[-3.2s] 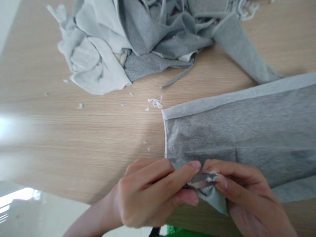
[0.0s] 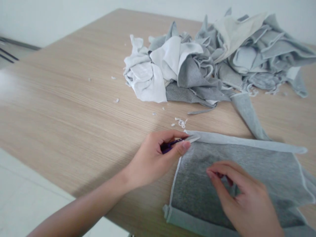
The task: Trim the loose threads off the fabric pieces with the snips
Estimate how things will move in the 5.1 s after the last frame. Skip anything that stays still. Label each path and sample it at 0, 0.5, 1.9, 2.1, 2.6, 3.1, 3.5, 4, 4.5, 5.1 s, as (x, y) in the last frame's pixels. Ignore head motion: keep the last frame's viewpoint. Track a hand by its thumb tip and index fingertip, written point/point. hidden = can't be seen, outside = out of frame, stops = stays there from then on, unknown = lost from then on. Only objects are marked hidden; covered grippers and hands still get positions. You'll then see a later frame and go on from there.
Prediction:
purple thread snips: (179, 142) (154, 108) (158, 111) (158, 111) (159, 111) (151, 104) (153, 105) (159, 109) (164, 122) (163, 126)
gray fabric piece with rolled edges: (237, 184) (237, 184) (237, 184) (237, 184) (237, 184) (237, 184) (237, 184) (237, 184) (237, 184) (227, 172)
left hand: (191, 144)/(191, 141) (156, 107)/(164, 113) (161, 110)/(168, 115) (161, 110)/(168, 116) (162, 110)/(167, 116) (152, 103)/(159, 110) (154, 104)/(161, 110) (159, 106)/(167, 110) (175, 123)/(175, 124) (181, 131)/(176, 136)
right hand: (211, 173)/(207, 175) (173, 145)/(167, 152) (187, 166)/(182, 165) (186, 165)/(182, 167) (190, 161)/(185, 168) (173, 147)/(168, 153) (165, 150)/(155, 151) unknown

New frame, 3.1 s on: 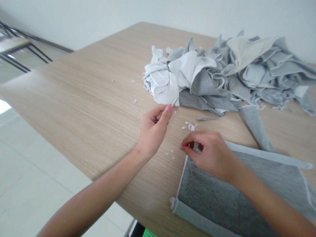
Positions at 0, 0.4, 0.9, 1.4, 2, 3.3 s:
purple thread snips: (172, 107) (173, 107) (177, 111) (181, 123) (179, 126) (178, 127)
gray fabric piece with rolled edges: (237, 196) (237, 196) (237, 196) (237, 196) (236, 179) hidden
left hand: (174, 106)/(177, 113) (176, 107)/(178, 112) (180, 108)/(183, 114) (191, 124)/(189, 126) (195, 133)/(189, 137) (192, 131)/(190, 135)
right hand: (185, 146)/(181, 151) (177, 148)/(168, 148) unknown

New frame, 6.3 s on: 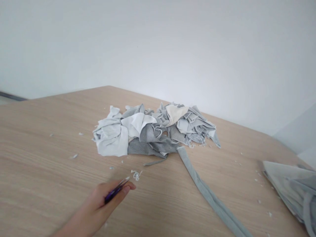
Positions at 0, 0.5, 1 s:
purple thread snips: (117, 190) (116, 195) (119, 198)
left hand: (129, 191)/(133, 190) (130, 191)/(134, 192) (131, 194)/(136, 197)

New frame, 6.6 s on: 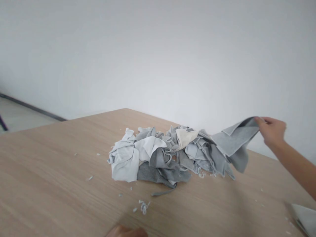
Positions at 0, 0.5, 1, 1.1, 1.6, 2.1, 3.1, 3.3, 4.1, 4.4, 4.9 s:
purple thread snips: hidden (132, 214) (243, 185) (232, 172) (273, 145) (244, 101) hidden hidden outside outside outside
gray fabric panel with white stitched edges: (235, 142) (256, 146) (261, 195) (269, 200) (246, 211) (206, 174) hidden hidden outside outside outside
right hand: (255, 118)/(258, 119) (294, 110)/(292, 110) (311, 135)/(295, 141) outside/(304, 152) (287, 173)/(271, 167) (269, 203)/(264, 204) unknown

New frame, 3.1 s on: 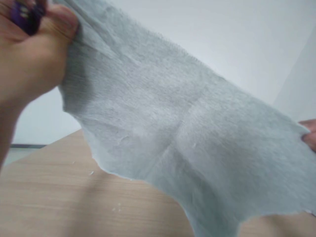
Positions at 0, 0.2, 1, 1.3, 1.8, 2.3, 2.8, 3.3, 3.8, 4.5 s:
purple thread snips: hidden hidden (166, 179) (160, 202) (164, 213) (163, 212) (164, 210) (169, 220) (169, 221) (175, 235)
gray fabric panel with white stitched edges: hidden hidden (188, 190) (188, 190) (187, 189) (187, 191) (192, 190) (192, 193) (193, 190) (196, 192)

